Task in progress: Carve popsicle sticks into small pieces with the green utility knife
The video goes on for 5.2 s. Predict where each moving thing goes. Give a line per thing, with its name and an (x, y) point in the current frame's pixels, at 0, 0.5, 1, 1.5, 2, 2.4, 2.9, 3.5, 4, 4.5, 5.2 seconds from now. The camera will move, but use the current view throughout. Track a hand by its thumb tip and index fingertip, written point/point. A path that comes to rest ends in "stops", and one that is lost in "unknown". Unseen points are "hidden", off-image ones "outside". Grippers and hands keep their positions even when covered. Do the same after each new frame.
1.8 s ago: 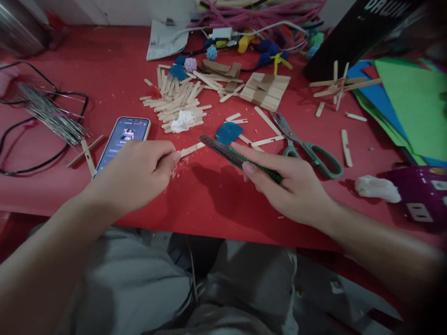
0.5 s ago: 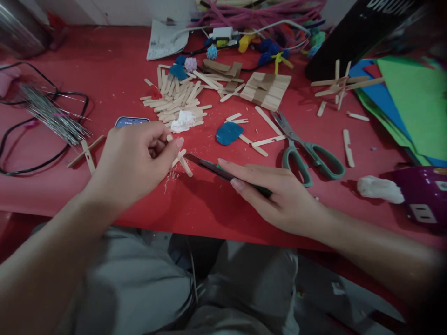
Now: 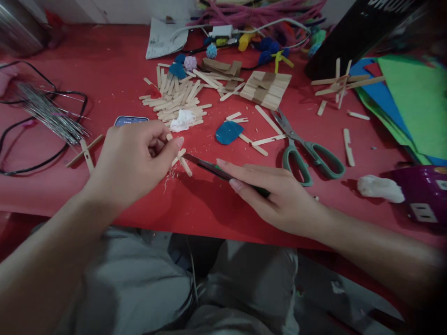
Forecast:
green utility knife: (228, 175) (227, 178) (230, 176) (228, 178) (226, 178) (224, 180) (227, 179) (232, 176) (227, 178) (236, 168) (245, 173)
notched wooden popsicle stick: (180, 156) (180, 157) (178, 157) (180, 157) (181, 158) (182, 158) (184, 159) (187, 160) (186, 161) (188, 145) (210, 148)
left hand: (177, 141)/(159, 157) (176, 145)/(160, 159) (173, 144)/(160, 159) (172, 144)/(162, 157) (176, 143)/(159, 159) (179, 144)/(165, 160) (182, 143)/(168, 161) (186, 142)/(170, 161) (187, 142)/(170, 160) (182, 146)/(176, 167) (195, 161)/(201, 163)
right hand: (236, 185)/(215, 162) (238, 188)/(215, 165) (241, 186)/(217, 163) (238, 188)/(215, 164) (236, 188)/(214, 163) (236, 193)/(215, 166) (237, 188)/(215, 166) (243, 184)/(217, 167) (233, 189)/(216, 162) (241, 182)/(228, 162) (239, 186)/(246, 177)

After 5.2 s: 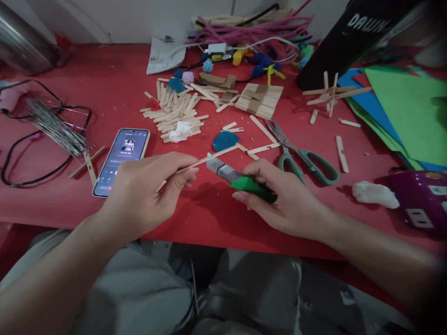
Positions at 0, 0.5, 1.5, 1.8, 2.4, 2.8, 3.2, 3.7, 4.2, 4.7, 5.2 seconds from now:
green utility knife: (242, 181) (242, 184) (243, 191) (242, 190) (242, 189) (242, 187) (242, 186) (241, 184) (241, 181) (242, 180) (245, 186)
notched wooden popsicle stick: (207, 159) (223, 182) (217, 201) (215, 200) (213, 196) (212, 195) (211, 193) (211, 192) (210, 189) (211, 189) (221, 200)
left hand: (193, 172)/(199, 173) (199, 171)/(192, 196) (200, 187)/(189, 212) (199, 187)/(193, 209) (193, 189)/(191, 209) (194, 188)/(188, 210) (195, 188)/(187, 211) (193, 188)/(182, 212) (192, 188)/(181, 212) (194, 186)/(179, 213) (199, 187)/(189, 211)
right hand: (237, 194)/(243, 186) (246, 186)/(228, 180) (240, 200)/(235, 193) (240, 199)/(235, 192) (239, 195)/(236, 192) (238, 193)/(236, 189) (238, 192)/(237, 189) (239, 190)/(236, 187) (239, 187)/(237, 185) (240, 187)/(238, 184) (242, 195)/(237, 189)

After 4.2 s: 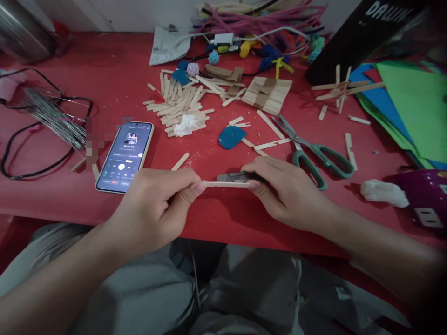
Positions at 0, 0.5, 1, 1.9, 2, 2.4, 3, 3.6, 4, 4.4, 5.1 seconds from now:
green utility knife: (247, 177) (249, 176) (252, 182) (253, 172) (253, 172) (253, 173) (246, 189) stops
notched wooden popsicle stick: (217, 184) (219, 184) (230, 195) (211, 178) (211, 177) (207, 174) (208, 179) (208, 176) (207, 176) (208, 177) (207, 173)
left hand: (199, 182)/(187, 207) (201, 181)/(185, 208) (206, 181)/(196, 206) (200, 175)/(185, 195) (198, 174)/(183, 194) (196, 172)/(182, 194) (193, 178)/(179, 199) (195, 179)/(185, 200) (197, 180)/(182, 202) (195, 177)/(188, 198) (199, 180)/(191, 203)
right hand: (245, 182)/(243, 181) (247, 183)/(244, 180) (249, 191)/(244, 185) (248, 177)/(252, 171) (250, 177)/(253, 173) (249, 184)/(247, 170) (245, 194)/(240, 187) (243, 196)/(237, 187) (243, 195)/(237, 188) (243, 198)/(239, 189) (243, 194)/(240, 185)

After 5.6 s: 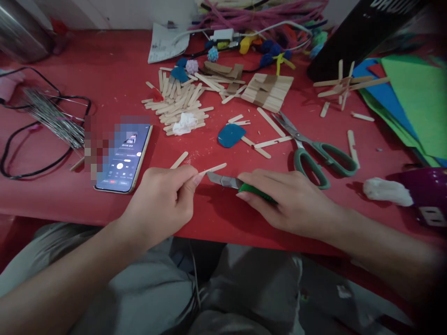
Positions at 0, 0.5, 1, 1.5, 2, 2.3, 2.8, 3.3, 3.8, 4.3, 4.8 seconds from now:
green utility knife: (244, 188) (243, 187) (244, 189) (243, 187) (243, 188) (243, 186) (245, 178) (253, 181) (253, 178) (259, 159) (289, 143)
notched wooden popsicle stick: (206, 172) (205, 171) (206, 173) (205, 170) (206, 171) (205, 171) (201, 161) (197, 158) (193, 158) (201, 157) (232, 171)
left hand: (195, 177)/(187, 200) (199, 180)/(191, 203) (192, 175)/(185, 197) (197, 176)/(190, 199) (195, 175)/(189, 197) (199, 176)/(188, 198) (200, 158)/(184, 187) (195, 142)/(176, 174) (193, 150)/(176, 171) (196, 150)/(183, 173) (225, 179)/(227, 179)
right hand: (241, 195)/(238, 184) (240, 193)/(238, 184) (241, 197)/(238, 188) (241, 194)/(238, 185) (241, 195)/(236, 185) (242, 192)/(236, 184) (245, 185)/(239, 185) (248, 189)/(240, 184) (255, 188)/(243, 176) (252, 171)/(252, 170) (250, 169)/(262, 169)

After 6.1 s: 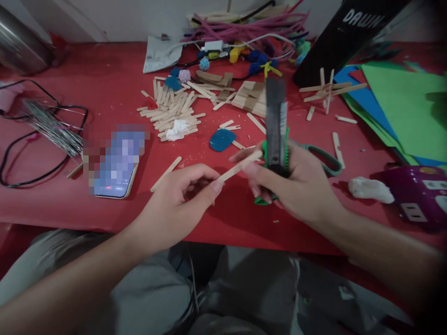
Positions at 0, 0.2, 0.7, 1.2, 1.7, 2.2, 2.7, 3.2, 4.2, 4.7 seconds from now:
green utility knife: (276, 143) (274, 145) (252, 164) (229, 176) (222, 181) (223, 179) (224, 186) (223, 184) (225, 178) (231, 182)
notched wooden popsicle stick: (233, 170) (220, 174) (209, 169) (173, 159) (176, 161) (176, 162) (182, 168) (182, 167) (181, 159) (196, 164)
left hand: (226, 183)/(225, 191) (216, 175)/(217, 179) (202, 156)/(198, 168) (169, 141)/(160, 155) (171, 141)/(158, 157) (170, 143)/(156, 163) (178, 153)/(163, 174) (176, 152)/(162, 174) (167, 163)/(159, 179) (174, 173)/(177, 183)
right hand: (238, 168)/(254, 162) (235, 172)/(252, 165) (232, 180)/(239, 182) (232, 188)/(219, 179) (228, 191)/(214, 182) (228, 190)/(214, 182) (229, 193)/(207, 178) (229, 192)/(207, 176) (229, 188)/(217, 169) (231, 191)/(225, 181)

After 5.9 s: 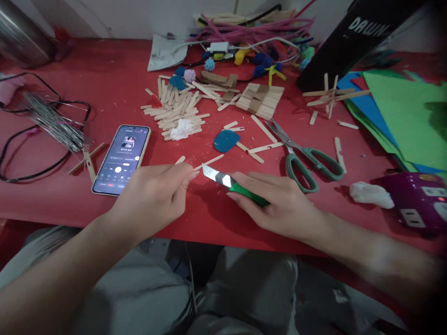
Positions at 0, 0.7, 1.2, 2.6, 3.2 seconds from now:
left hand: (182, 174)/(183, 188) (172, 174)/(182, 186) (174, 174)/(180, 184) (170, 172)/(181, 183) (186, 162)/(178, 182)

